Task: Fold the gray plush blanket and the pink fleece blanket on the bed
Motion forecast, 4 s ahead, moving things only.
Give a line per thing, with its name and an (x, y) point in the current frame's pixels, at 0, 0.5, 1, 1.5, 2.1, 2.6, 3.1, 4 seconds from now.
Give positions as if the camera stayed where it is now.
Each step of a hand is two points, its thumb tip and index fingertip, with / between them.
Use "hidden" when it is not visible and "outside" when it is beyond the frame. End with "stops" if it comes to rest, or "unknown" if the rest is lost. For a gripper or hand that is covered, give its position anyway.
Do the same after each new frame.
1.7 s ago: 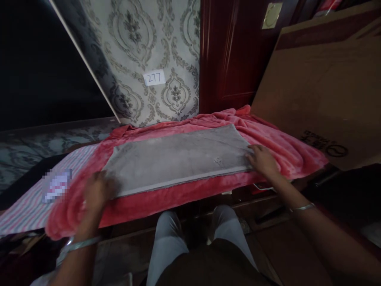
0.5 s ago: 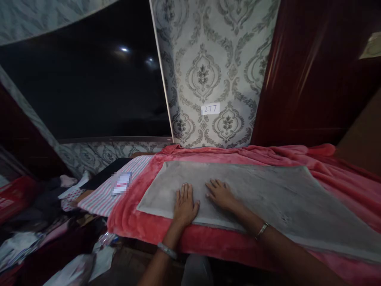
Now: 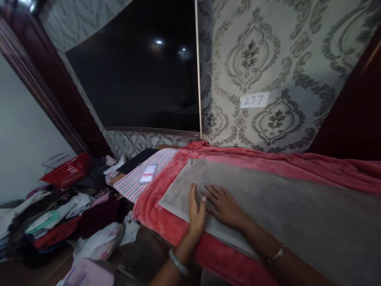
left hand: (201, 198)/(195, 185) (187, 162)/(187, 166) (188, 154)/(187, 158) (189, 159)/(190, 160) (191, 184)/(191, 175) (207, 166)/(206, 160) (223, 170)/(221, 163) (226, 168)/(221, 161)
right hand: (207, 209)/(200, 194) (208, 209)/(200, 192) (208, 209)/(201, 191) (207, 208)/(201, 191) (209, 207)/(202, 192) (224, 181)/(220, 171) (230, 178)/(227, 168) (315, 202)/(318, 191)

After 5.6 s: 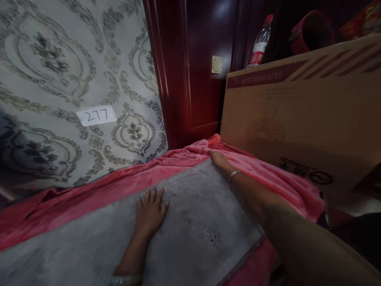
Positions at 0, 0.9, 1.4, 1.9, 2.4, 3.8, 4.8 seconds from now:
left hand: (165, 202)/(161, 190) (166, 203)/(162, 191) (167, 200)/(162, 189) (169, 197)/(164, 187) (172, 225)/(166, 205) unknown
right hand: (212, 156)/(209, 152) (211, 157)/(210, 151) (200, 171)/(200, 164) (239, 187)/(236, 179) (248, 193)/(250, 193) (245, 231)/(237, 227) (226, 256)/(223, 260)

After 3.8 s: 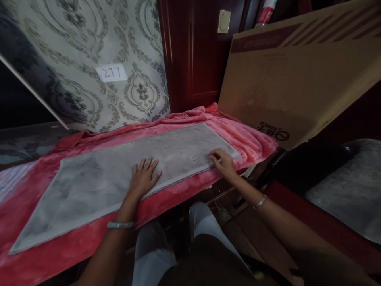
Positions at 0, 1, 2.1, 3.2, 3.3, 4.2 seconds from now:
right hand: (212, 156)/(208, 155) (198, 166)/(196, 168) (194, 167)/(193, 169) (226, 189)/(233, 192) (228, 180)/(227, 182) (202, 157)/(199, 157)

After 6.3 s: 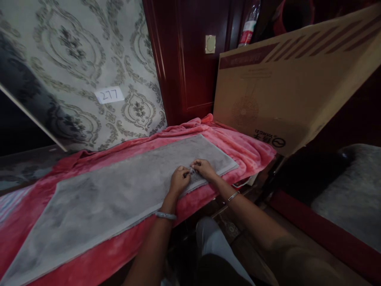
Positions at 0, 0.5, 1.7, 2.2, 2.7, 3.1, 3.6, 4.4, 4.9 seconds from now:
left hand: (188, 175)/(192, 174) (189, 174)/(193, 174) (187, 172)/(189, 174) (185, 174)/(190, 169) (187, 175)/(193, 173) (195, 187)/(196, 175) (165, 184)/(164, 173) (146, 196)/(140, 184) (146, 198)/(137, 186)

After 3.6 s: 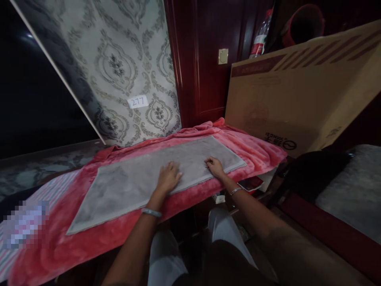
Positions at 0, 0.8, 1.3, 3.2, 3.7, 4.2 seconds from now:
left hand: (181, 174)/(179, 165) (164, 183)/(159, 174) (164, 184)/(157, 174) unknown
right hand: (207, 163)/(205, 163) (206, 161)/(206, 162) (209, 160)/(207, 159) (211, 156)/(212, 151) (202, 147)/(202, 143) (208, 145)/(208, 141)

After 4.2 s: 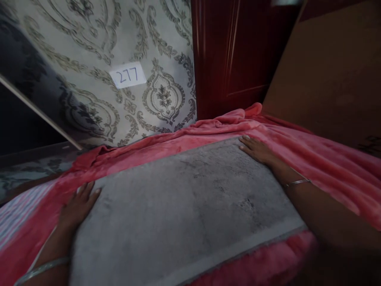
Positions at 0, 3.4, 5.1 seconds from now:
left hand: (95, 189)/(92, 182) outside outside
right hand: (239, 147)/(238, 139) (305, 175)/(314, 181) unknown

